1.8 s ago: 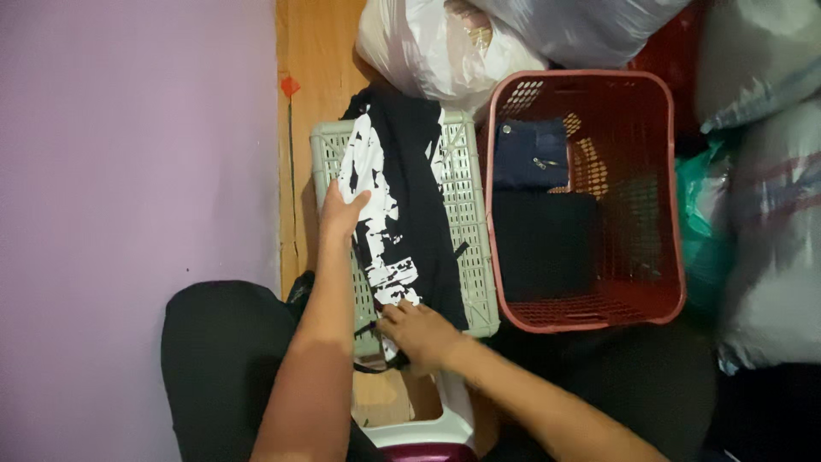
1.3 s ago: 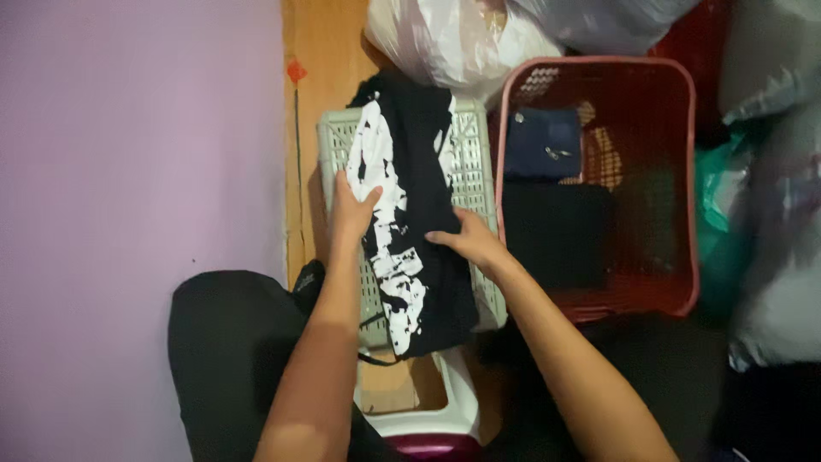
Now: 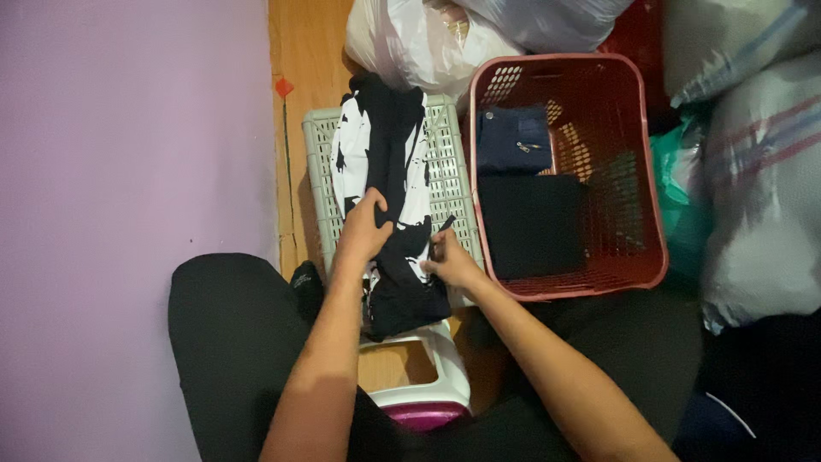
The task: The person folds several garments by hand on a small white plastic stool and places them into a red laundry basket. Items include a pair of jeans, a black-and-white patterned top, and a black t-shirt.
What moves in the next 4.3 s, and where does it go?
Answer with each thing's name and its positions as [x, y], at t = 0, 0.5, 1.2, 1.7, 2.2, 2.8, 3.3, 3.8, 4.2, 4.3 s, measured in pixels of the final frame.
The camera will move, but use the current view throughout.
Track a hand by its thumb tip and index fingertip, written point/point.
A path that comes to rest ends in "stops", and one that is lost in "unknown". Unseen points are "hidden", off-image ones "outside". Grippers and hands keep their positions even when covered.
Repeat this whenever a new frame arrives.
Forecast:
left hand: [390, 224]/[379, 207] [357, 245]/[369, 216] [360, 244]/[370, 214] [373, 234]/[363, 197] [383, 233]/[352, 198] [375, 224]/[348, 201] [370, 226]/[347, 222] [362, 224]/[353, 219] [369, 228]/[350, 221] [370, 224]/[348, 214]
right hand: [425, 265]/[436, 245] [428, 274]/[440, 248] [402, 301]/[392, 280] [406, 300]/[397, 280] [403, 306]/[406, 293] [417, 305]/[408, 290] [410, 297]/[399, 284] [406, 318]/[389, 307] [400, 312]/[392, 302] [402, 311]/[395, 304]

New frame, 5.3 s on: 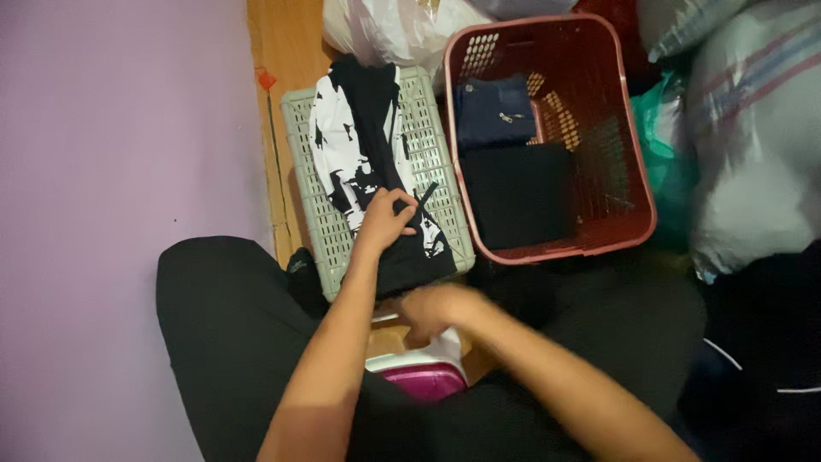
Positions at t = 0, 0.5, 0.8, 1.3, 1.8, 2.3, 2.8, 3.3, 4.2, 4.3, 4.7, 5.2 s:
black garment with white print: [375, 175] [379, 177] [382, 182] [391, 187] [406, 216] [389, 201] [390, 210] [387, 209] [389, 205] [388, 205] [389, 209] [393, 196]
left hand: [415, 208]/[415, 206] [415, 203]/[411, 184] [364, 206]/[330, 200] [329, 194]/[346, 195] [367, 196]/[387, 205] [338, 164]/[363, 169] [312, 213]/[342, 205] [344, 190]/[340, 182] [350, 194]/[337, 191] [349, 187]/[337, 184] [350, 195]/[340, 189] [358, 198]/[328, 174]
right hand: [412, 345]/[414, 329] [427, 264]/[432, 246] [419, 254]/[444, 216] [440, 239]/[424, 218] [466, 291]/[437, 270] [478, 316]/[460, 303] [452, 307]/[436, 300] [434, 300]/[449, 278] [416, 171]/[419, 171] [410, 170]/[416, 169] [406, 178]/[416, 175] [432, 179]/[454, 151]

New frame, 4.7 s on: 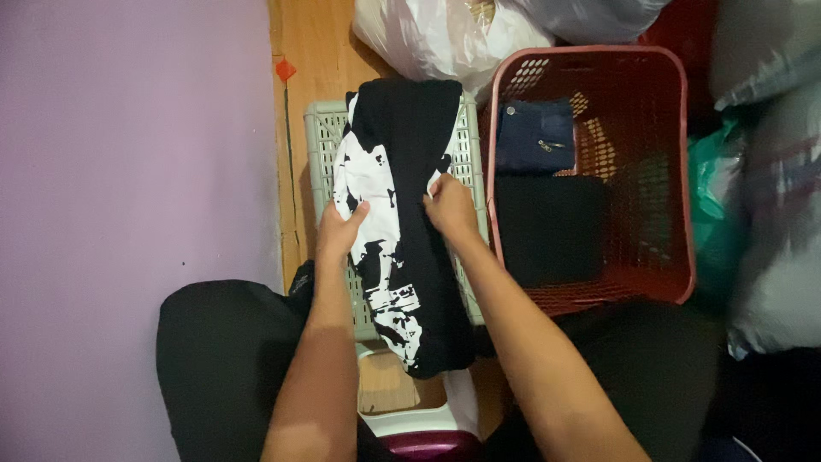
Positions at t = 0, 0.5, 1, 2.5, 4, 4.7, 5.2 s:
black garment with white print: [404, 225] [411, 214] [409, 208] [398, 208] [403, 209] [403, 209] [414, 212]
left hand: [365, 207]/[354, 197] [374, 213]/[343, 182] [336, 219]/[321, 203] [450, 233]/[426, 229] [436, 208]/[429, 201] [359, 210]/[330, 207] [364, 202]/[361, 188]
right hand: [425, 194]/[437, 192] [455, 201]/[480, 170] [480, 202]/[496, 192] [455, 203]/[445, 196] [479, 187]/[451, 186] [448, 248]/[437, 229] [450, 222]/[447, 208]

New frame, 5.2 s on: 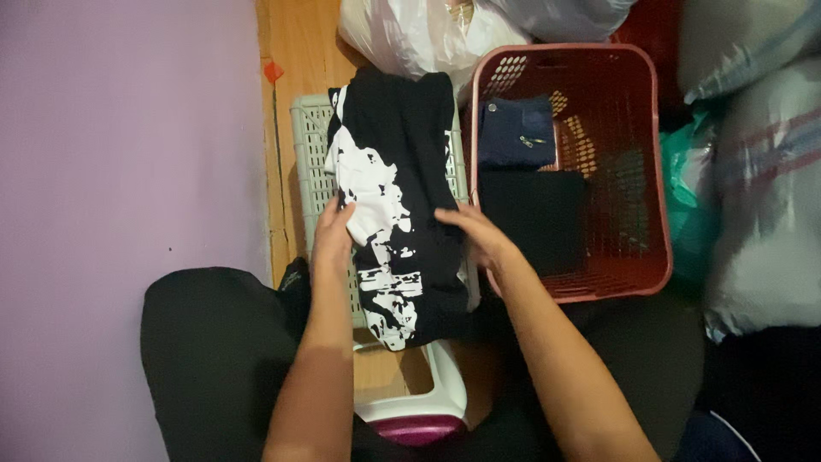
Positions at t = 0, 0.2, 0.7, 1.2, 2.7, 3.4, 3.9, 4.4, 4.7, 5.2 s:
black garment with white print: [402, 208] [398, 210] [403, 212] [402, 217] [418, 216] [412, 216] [412, 217] [407, 215] stops
left hand: [353, 198]/[349, 186] [357, 190]/[331, 184] [351, 156]/[328, 143] [355, 133]/[344, 130] [418, 172]/[410, 139] [347, 137]/[326, 123] [364, 136]/[336, 124] [363, 130]/[333, 110] [351, 148]/[309, 140] [368, 200]/[347, 184]
right hand: [436, 216]/[434, 204] [431, 196]/[439, 187] [423, 168]/[429, 156] [412, 142]/[408, 137] [435, 110]/[443, 110] [457, 102]/[461, 105] [447, 119]/[459, 123] [435, 142]/[442, 105] [435, 169]/[442, 152] [433, 216]/[447, 196]

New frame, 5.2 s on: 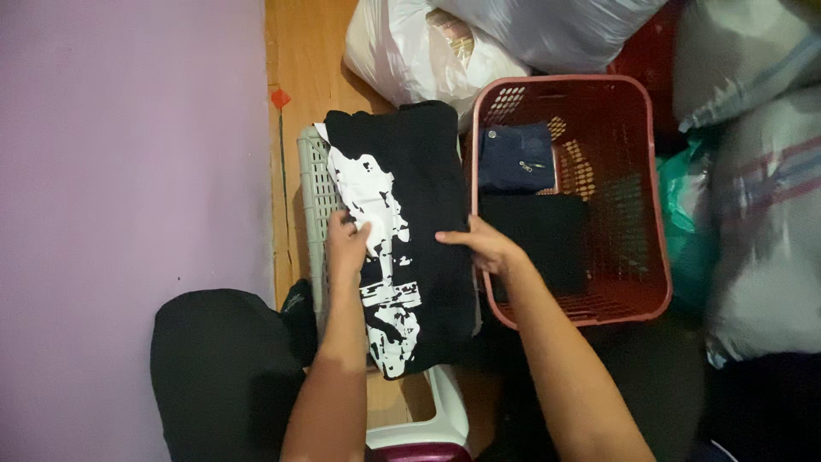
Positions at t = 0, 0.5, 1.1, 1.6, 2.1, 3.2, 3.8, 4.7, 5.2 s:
black garment with white print: [405, 234] [409, 236] [408, 243] [417, 240] [411, 239] [426, 243] [425, 243] [416, 240] [426, 238]
left hand: [371, 222]/[351, 206] [391, 274]/[385, 260] [365, 149]/[328, 139] [376, 137]/[344, 139] [355, 171]/[346, 145] [423, 217]/[431, 213] [387, 174]/[386, 161] [359, 192]/[359, 179] [366, 217]/[369, 213]
right hand: [435, 240]/[449, 218] [454, 299]/[449, 278] [441, 152]/[467, 146] [445, 175]/[438, 144] [462, 168]/[469, 148] [451, 146]/[454, 125] [450, 150]/[444, 128] [475, 164]/[471, 136] [539, 135]/[519, 124]

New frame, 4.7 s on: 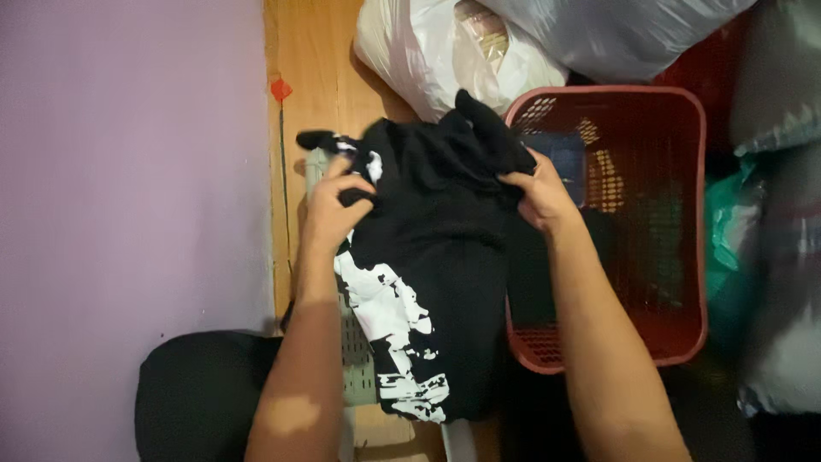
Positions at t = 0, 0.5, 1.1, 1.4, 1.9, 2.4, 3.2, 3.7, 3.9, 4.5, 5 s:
black garment with white print: [427, 259] [439, 258] [431, 247] [419, 248] [416, 246] [414, 245] [418, 236] [414, 231] stops
left hand: [366, 204]/[367, 190] [374, 232]/[377, 227] [329, 199]/[324, 145] [304, 173]/[289, 163] [313, 150]/[277, 131] [343, 208]/[310, 200] [380, 255]/[343, 216] [372, 254]/[350, 224] [371, 250]/[342, 219] [371, 252]/[335, 223] [392, 294]/[387, 279]
right hand: [496, 178]/[493, 145] [573, 153]/[550, 136] [521, 150]/[524, 135] [501, 144]/[522, 121] [502, 124]/[526, 116] [474, 228]/[491, 215] [460, 307]/[462, 276] [479, 308]/[475, 270] [478, 304]/[474, 263] [464, 320]/[472, 262] [484, 332]/[488, 311]

